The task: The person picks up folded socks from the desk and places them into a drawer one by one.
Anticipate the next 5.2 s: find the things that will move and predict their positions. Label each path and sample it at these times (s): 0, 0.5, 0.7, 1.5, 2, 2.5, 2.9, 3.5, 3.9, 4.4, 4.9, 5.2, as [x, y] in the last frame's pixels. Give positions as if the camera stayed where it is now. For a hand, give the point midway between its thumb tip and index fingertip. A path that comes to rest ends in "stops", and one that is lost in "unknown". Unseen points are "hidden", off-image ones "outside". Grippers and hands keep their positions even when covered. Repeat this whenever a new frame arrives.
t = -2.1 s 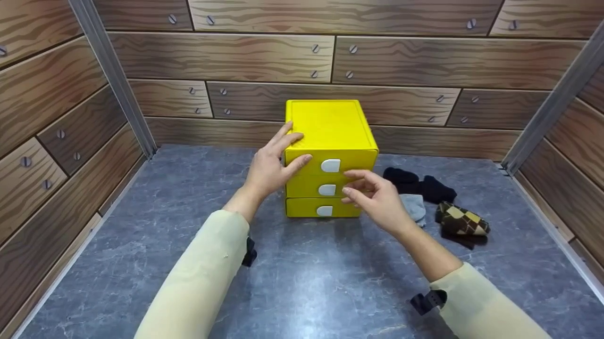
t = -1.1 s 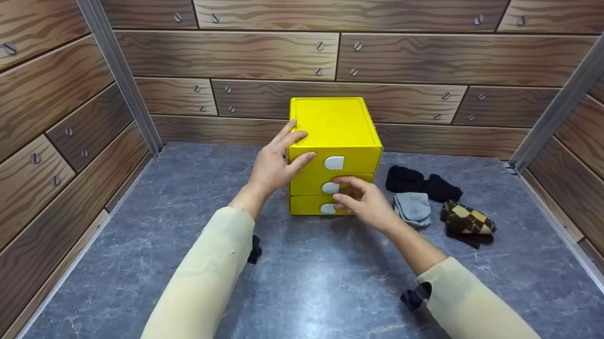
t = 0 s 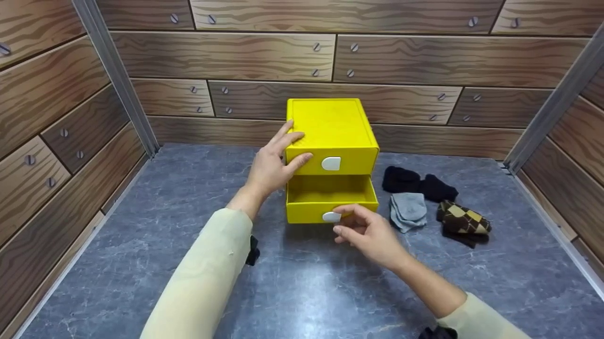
yellow plastic drawer with white handle: [331, 213] [334, 227] [335, 231] [333, 244] stops
right hand: [342, 224] [345, 239] [346, 243] [345, 259] [377, 256] [450, 204] [474, 196] [468, 212] [469, 213] [467, 215] [474, 227] [471, 227]

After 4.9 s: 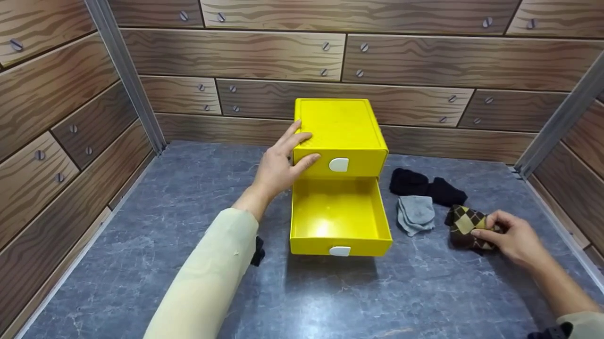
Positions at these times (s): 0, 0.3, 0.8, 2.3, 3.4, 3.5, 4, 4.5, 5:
brown argyle folded socks: [473, 228] [474, 231] [469, 218] [318, 216] [320, 222] stops
right hand: [483, 232] [480, 232] [479, 218] [328, 215] [328, 222] [331, 219] [393, 185] [435, 181] [434, 193]

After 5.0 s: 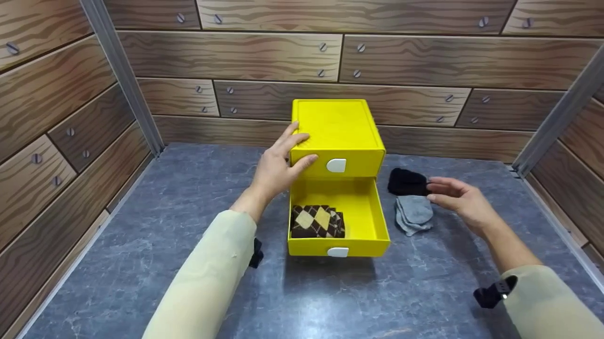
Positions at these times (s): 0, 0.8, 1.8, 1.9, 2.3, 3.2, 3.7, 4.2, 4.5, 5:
light gray folded socks: [413, 214] [413, 214] [411, 216] [411, 216] [416, 218] [407, 206] [375, 211] [362, 218] [361, 219] [359, 223]
right hand: [433, 192] [419, 208] [417, 215] [417, 215] [420, 216] [413, 203] [382, 207] [368, 215] [364, 219] [362, 227]

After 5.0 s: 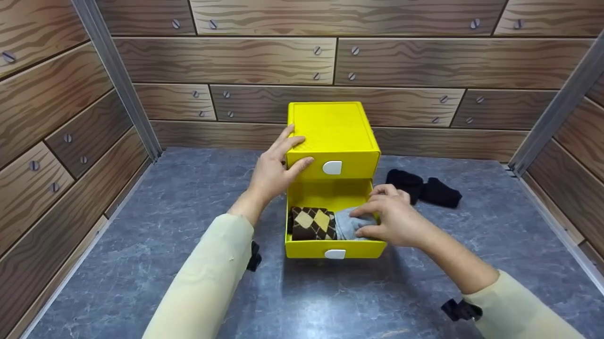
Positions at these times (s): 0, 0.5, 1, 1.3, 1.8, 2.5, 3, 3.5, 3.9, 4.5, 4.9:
yellow plastic drawer with white handle: [335, 250] [335, 250] [335, 250] [335, 250] [335, 250] [335, 246] [334, 221] [332, 202] [330, 193] stops
right hand: [359, 228] [359, 227] [384, 216] [390, 234] [359, 263] [347, 254] [346, 230] [342, 212] [340, 205] stops

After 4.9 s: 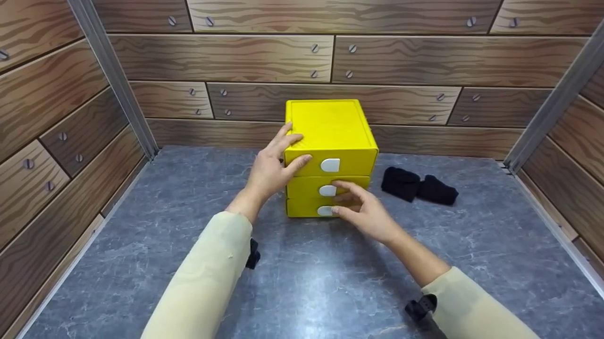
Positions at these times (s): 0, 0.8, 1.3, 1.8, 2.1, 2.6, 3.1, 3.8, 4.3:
yellow plastic drawer with white handle: [325, 208] [325, 208] [324, 209] [325, 223] [327, 234] [329, 250] [330, 261] stops
right hand: [340, 201] [340, 216] [338, 219] [339, 234] [340, 246] [343, 262] [344, 273] [390, 252] [454, 180]

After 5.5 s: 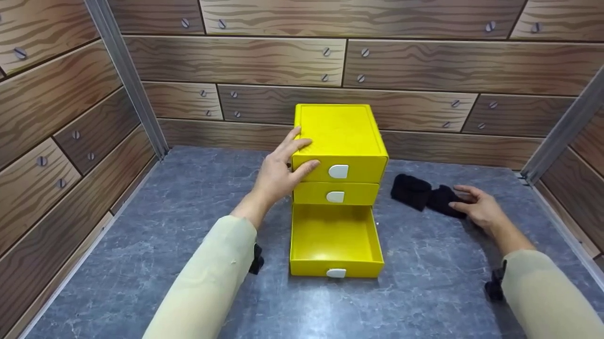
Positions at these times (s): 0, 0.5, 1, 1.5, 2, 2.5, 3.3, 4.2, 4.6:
black folded socks: [447, 202] [449, 206] [453, 211] [445, 204] [384, 220] [331, 236] [312, 248] stops
right hand: [456, 198] [460, 208] [462, 210] [451, 207] [396, 223] [343, 236] [322, 254] [350, 233] [418, 189]

